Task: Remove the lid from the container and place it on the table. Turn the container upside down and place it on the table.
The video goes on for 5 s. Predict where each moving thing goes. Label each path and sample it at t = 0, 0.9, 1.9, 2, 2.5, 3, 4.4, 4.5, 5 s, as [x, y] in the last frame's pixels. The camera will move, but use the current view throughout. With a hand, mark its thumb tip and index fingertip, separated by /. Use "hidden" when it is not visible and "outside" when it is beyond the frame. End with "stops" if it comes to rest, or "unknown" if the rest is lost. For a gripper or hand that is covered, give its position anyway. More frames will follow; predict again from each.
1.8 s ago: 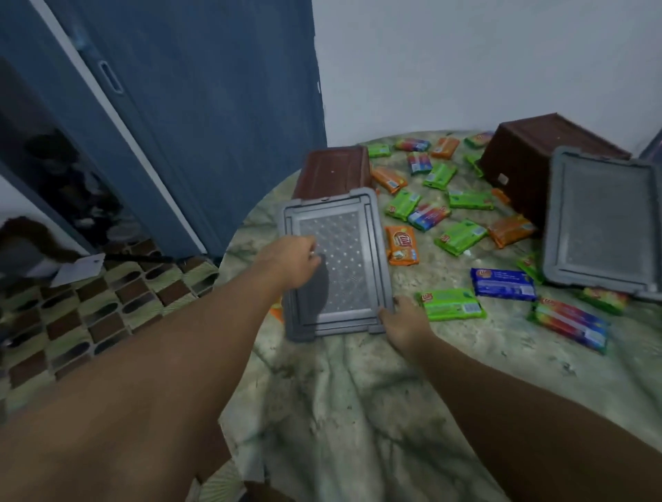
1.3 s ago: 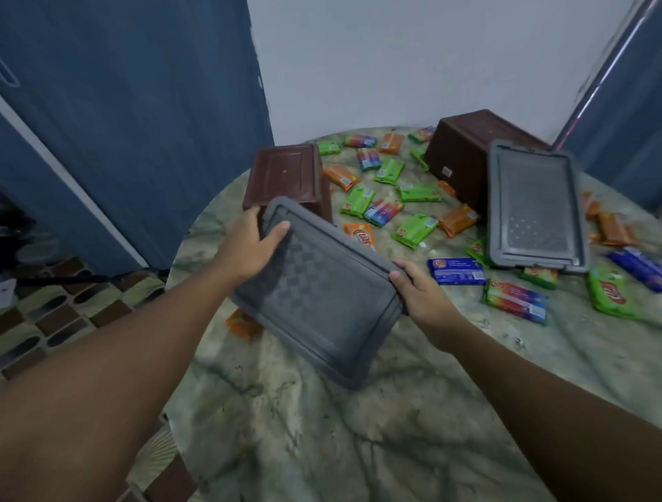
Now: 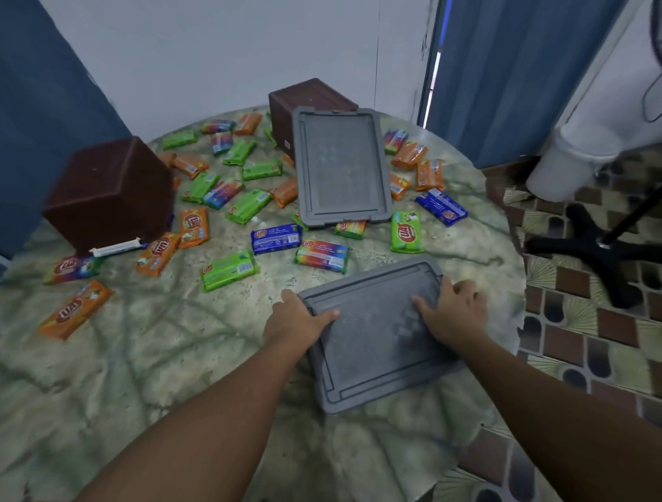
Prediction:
gray plastic lid: [381, 331] [342, 309] stops
brown plastic container: [112, 195] [112, 195] [112, 195] [110, 195] [120, 195] [90, 165] [124, 262] [123, 270] [148, 288]
left hand: [341, 310]/[298, 303] [88, 293]/[93, 306] [19, 201]/[33, 220] [25, 192]/[45, 208] [59, 180]/[73, 192] outside/[46, 166] [50, 210]/[56, 186] [59, 222]/[60, 211] [66, 261]/[66, 263]
right hand: [416, 294]/[447, 281] [173, 286]/[192, 266] [114, 184]/[117, 188] [126, 183]/[125, 176] [114, 167]/[112, 186] [139, 175]/[112, 181] [150, 212]/[144, 198] [140, 217]/[137, 201] [197, 262]/[222, 261]

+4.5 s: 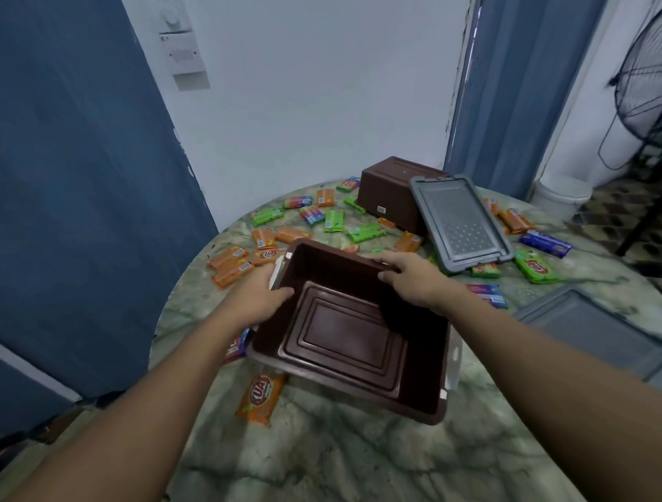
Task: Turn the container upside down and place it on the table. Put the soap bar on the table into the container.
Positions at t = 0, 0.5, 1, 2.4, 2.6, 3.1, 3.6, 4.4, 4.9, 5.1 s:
brown plastic container: [354, 329] [369, 346] [381, 383] [341, 433] stops
orange soap bar: [261, 396] [261, 396] [261, 396] [261, 396] [261, 396] [261, 396] [282, 353] [263, 326] [318, 426] [320, 431]
orange soap bar: [316, 319] [316, 319] [316, 319] [316, 319] [316, 319] [316, 319] [311, 333] [314, 313] [346, 411] [347, 413]
left hand: [295, 289]/[289, 280] [293, 329]/[283, 332] [275, 356]/[294, 372] [271, 342]/[270, 335] [272, 355]/[256, 345] [266, 372]/[272, 355] [277, 377]/[276, 341] [279, 348]/[251, 320] [314, 453]/[309, 399] [313, 450]/[308, 403]
right hand: [378, 274]/[365, 261] [423, 310]/[439, 307] [438, 307]/[438, 329] [328, 322]/[334, 332] [323, 324]/[320, 316] [335, 331]/[299, 317] [319, 331]/[300, 318] [303, 339]/[316, 301] [350, 430]/[337, 384] [348, 427]/[340, 387]

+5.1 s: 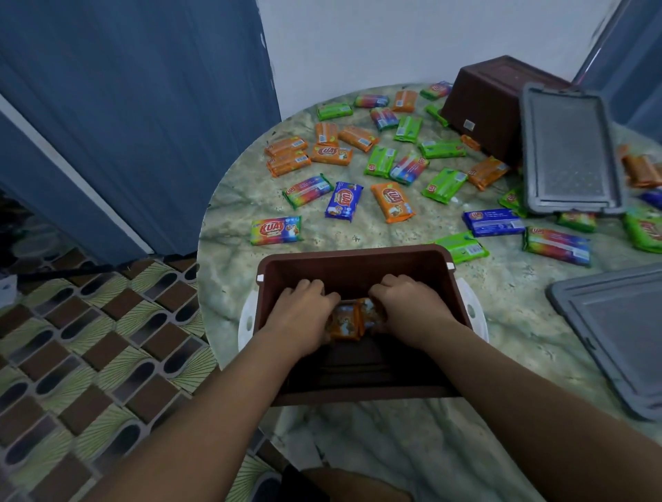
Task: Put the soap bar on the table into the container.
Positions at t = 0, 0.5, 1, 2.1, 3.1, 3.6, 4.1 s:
brown plastic container: [360, 326] [360, 326] [360, 326] [360, 326] [389, 317] stops
orange soap bar: [342, 321] [342, 315] [341, 315] [343, 314] [356, 292] stops
orange soap bar: [372, 316] [372, 314] [385, 333] [371, 311] [402, 301] stops
green soap bar: [461, 247] [461, 247] [461, 247] [461, 247] [461, 247] [461, 247] [433, 250]
left hand: [332, 336]/[336, 296] [339, 322]/[342, 299] [337, 319]/[340, 304] [347, 321]/[350, 297] [377, 255]/[374, 237] [373, 194]/[362, 216] [363, 195]/[345, 207]
right hand: [370, 327]/[371, 292] [371, 325]/[372, 294] [395, 316]/[362, 296] [369, 319]/[374, 291] [433, 274]/[444, 250] [444, 239]/[435, 236] [446, 252]/[431, 235]

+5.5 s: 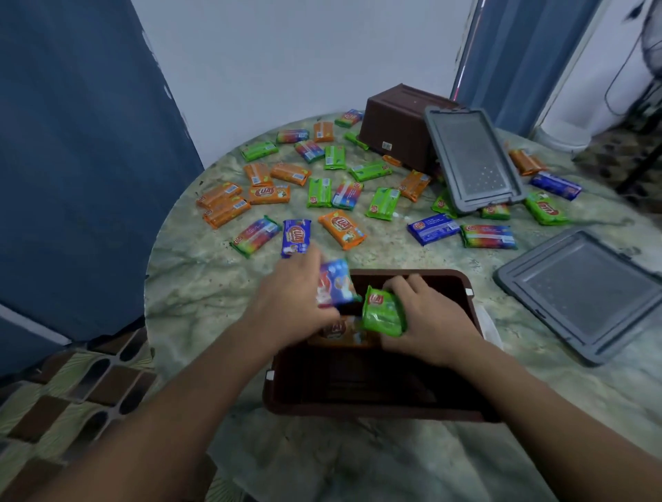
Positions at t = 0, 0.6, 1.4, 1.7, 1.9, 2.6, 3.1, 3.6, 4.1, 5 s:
brown plastic container: [378, 347] [378, 347] [378, 347] [378, 347] [378, 347] [378, 347] [378, 347] [382, 344] [374, 335] [248, 293]
rainbow soap bar: [333, 284] [353, 367] [340, 367] [353, 368] [355, 365] [354, 368] [356, 367] [227, 323] stops
green soap bar: [384, 312] [391, 356] [389, 357] [388, 346] [385, 335] [393, 364] [391, 367] [286, 323] stops
left hand: [341, 313]/[323, 271] [354, 377]/[350, 338] [330, 298]/[339, 290] [352, 353]/[356, 347] [358, 372]/[359, 354] [353, 368]/[358, 351] [358, 391]/[356, 348] [326, 305]/[285, 288] [287, 292]/[276, 293] [183, 260]/[174, 256]
right hand: [376, 342]/[384, 291] [400, 376]/[396, 320] [402, 382]/[394, 322] [389, 378]/[390, 324] [387, 343]/[393, 337] [391, 354]/[381, 333] [391, 378]/[386, 333] [439, 301]/[461, 301] [442, 297]/[451, 289] [321, 267]/[329, 256]

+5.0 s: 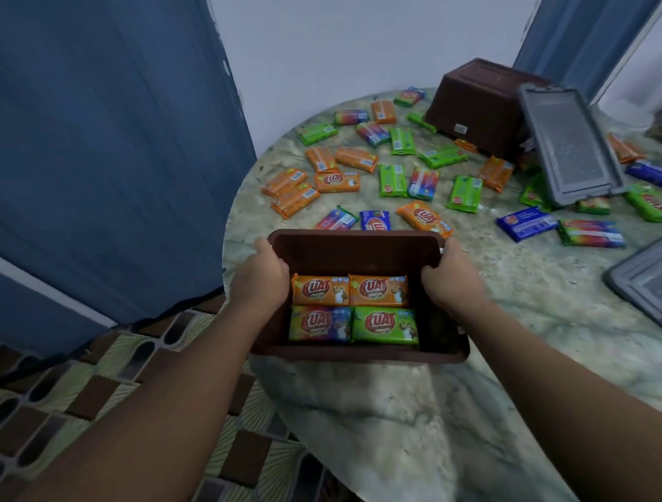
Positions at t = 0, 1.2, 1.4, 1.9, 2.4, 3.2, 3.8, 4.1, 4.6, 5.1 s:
rainbow soap bar: [336, 220] [336, 220] [336, 220] [344, 221] [339, 178] [333, 274] [332, 287] [332, 287] [333, 288] [315, 241]
blue soap bar: [375, 221] [375, 221] [375, 221] [369, 226] [376, 181] [379, 282] [377, 291] [373, 294] [369, 293] [371, 273]
left hand: [275, 256]/[263, 251] [338, 199]/[331, 200] [346, 213]/[334, 206] [342, 241]/[325, 213] [342, 199]/[319, 168] [328, 261]/[330, 254] [325, 287]/[333, 272] [328, 288]/[335, 272] [327, 289]/[342, 273] [312, 249]/[302, 226]
right hand: [429, 268]/[436, 256] [366, 211]/[378, 212] [364, 227]/[385, 215] [355, 241]/[385, 210] [356, 194]/[388, 177] [373, 299]/[370, 251] [374, 301]/[366, 259] [378, 299]/[368, 268] [377, 297]/[363, 269] [381, 256]/[383, 228]

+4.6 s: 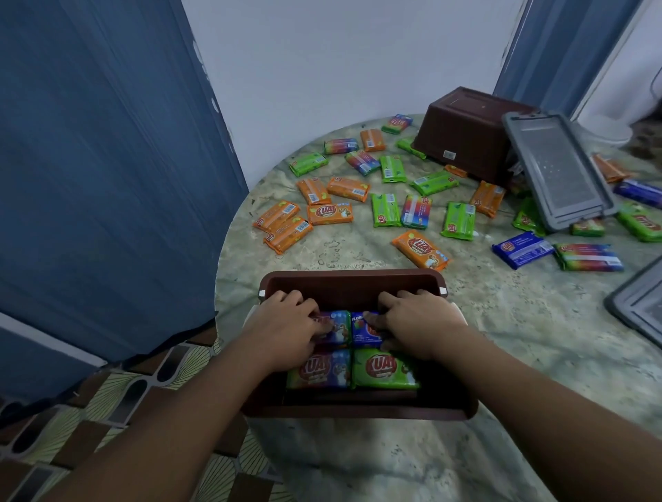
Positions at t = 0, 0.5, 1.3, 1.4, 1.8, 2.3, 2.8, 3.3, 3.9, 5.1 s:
brown plastic container: [358, 345] [357, 346] [332, 291] stops
rainbow soap bar: [331, 328] [308, 275] stops
blue soap bar: [368, 328] [366, 301] stops
orange soap bar: [289, 234] [289, 234] [289, 234] [289, 234] [289, 234] [289, 234] [302, 219] [313, 192] [304, 245] [299, 300]
orange soap bar: [420, 250] [420, 250] [420, 250] [420, 250] [420, 250] [408, 245] [397, 240] [367, 196] [353, 272] [344, 315]
left hand: [324, 334]/[339, 315] [307, 291]/[296, 267] [296, 242]/[295, 228] [295, 242]/[296, 226] [297, 223]/[295, 232] [304, 232]/[296, 220] [305, 239]/[297, 213] [330, 215]/[308, 191] [311, 276]/[317, 258] [306, 319]/[324, 283]
right hand: [377, 339]/[360, 308] [379, 296]/[379, 266] [369, 253]/[373, 237] [368, 253]/[373, 237] [360, 227]/[371, 241] [391, 249]/[411, 232] [388, 242]/[409, 248] [358, 215]/[378, 184] [345, 298]/[361, 254] [349, 336]/[346, 286]

